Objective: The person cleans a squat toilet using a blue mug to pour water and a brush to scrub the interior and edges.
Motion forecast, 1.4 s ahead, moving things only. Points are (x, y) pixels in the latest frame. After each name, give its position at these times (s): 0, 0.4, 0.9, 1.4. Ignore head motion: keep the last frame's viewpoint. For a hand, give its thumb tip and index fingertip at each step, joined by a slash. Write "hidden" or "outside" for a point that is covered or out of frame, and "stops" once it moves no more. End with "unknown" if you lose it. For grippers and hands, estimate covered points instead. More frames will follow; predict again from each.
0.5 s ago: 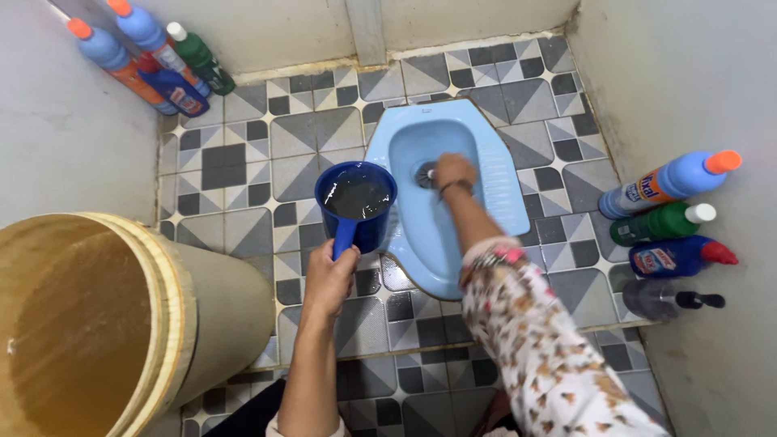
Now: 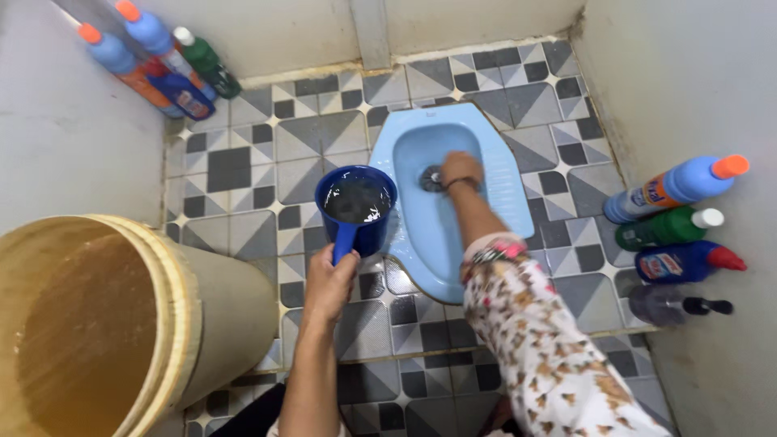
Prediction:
blue plastic mug: (356, 208) (358, 205) (348, 205) (318, 224)
toilet brush: (432, 180) (433, 174) (436, 185) (395, 210)
left hand: (355, 252)/(352, 261) (359, 249)/(356, 257) (350, 250)/(348, 260) (325, 268)/(323, 277)
right hand: (452, 160)/(453, 164) (429, 182)/(431, 185) (456, 209)/(454, 211) (424, 245)/(428, 252)

